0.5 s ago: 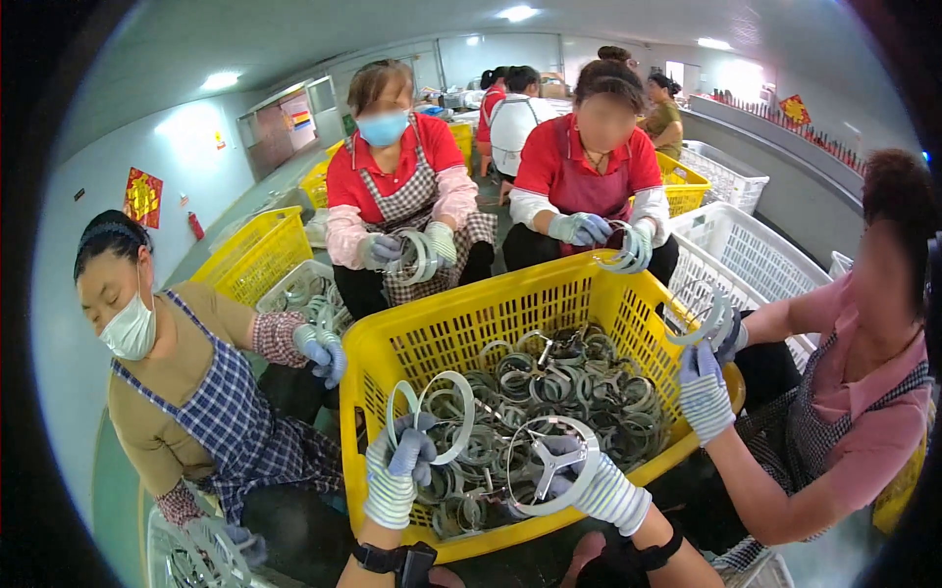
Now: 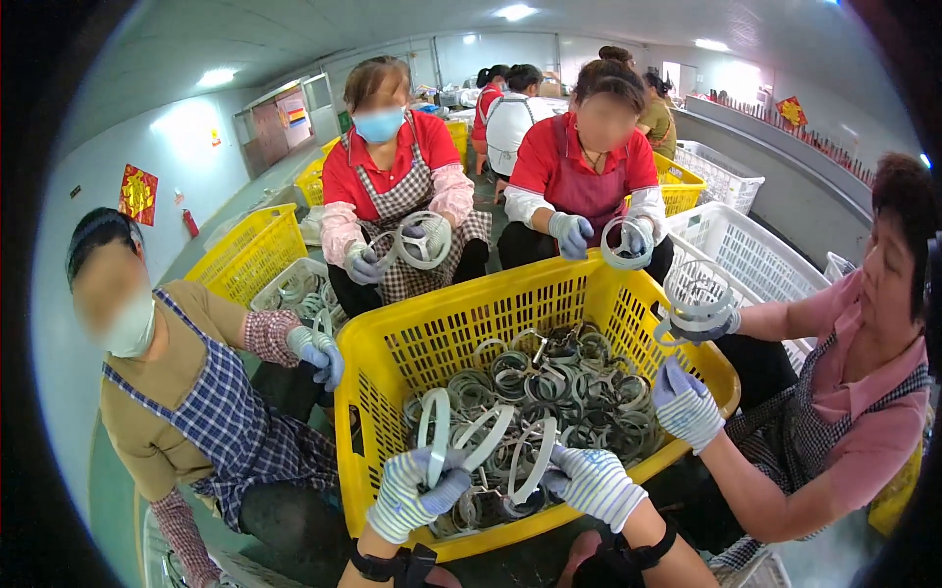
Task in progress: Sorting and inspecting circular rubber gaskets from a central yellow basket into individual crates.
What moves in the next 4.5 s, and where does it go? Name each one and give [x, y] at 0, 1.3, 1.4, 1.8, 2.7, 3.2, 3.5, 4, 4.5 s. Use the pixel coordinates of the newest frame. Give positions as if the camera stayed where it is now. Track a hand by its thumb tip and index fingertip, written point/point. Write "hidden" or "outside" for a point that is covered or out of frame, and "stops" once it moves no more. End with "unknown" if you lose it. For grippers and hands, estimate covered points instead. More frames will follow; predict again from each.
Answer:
bunch of linked grey-white rings with wire frame: [486, 441] [512, 450] [516, 438] [505, 437] [513, 433] [538, 421] [559, 448] [585, 447] [527, 445]
left hand: [461, 476]/[455, 460] [496, 496]/[487, 473] [467, 477]/[449, 440] [469, 468]/[446, 431] [470, 464]/[451, 424] [456, 464]/[465, 460] [453, 456]/[478, 476] [484, 488]/[504, 482] [434, 458]/[437, 439]
right hand: [545, 482]/[544, 456] [547, 481]/[542, 454] [548, 475]/[543, 451] [550, 475]/[542, 488] [556, 458]/[544, 474] [548, 462]/[545, 467] [566, 445]/[540, 433] [585, 447]/[587, 422] [561, 467]/[560, 436]

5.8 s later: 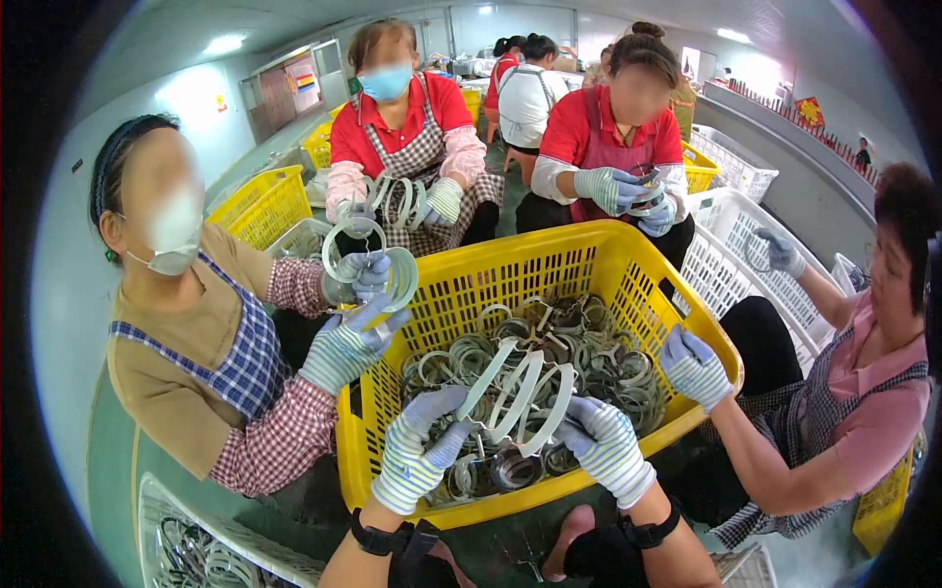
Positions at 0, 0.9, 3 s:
left hand: [464, 428]/[460, 400] [527, 478]/[531, 446] [379, 575]/[373, 565]
right hand: [558, 431]/[558, 409] [522, 461]/[513, 422] [537, 496]/[524, 492]

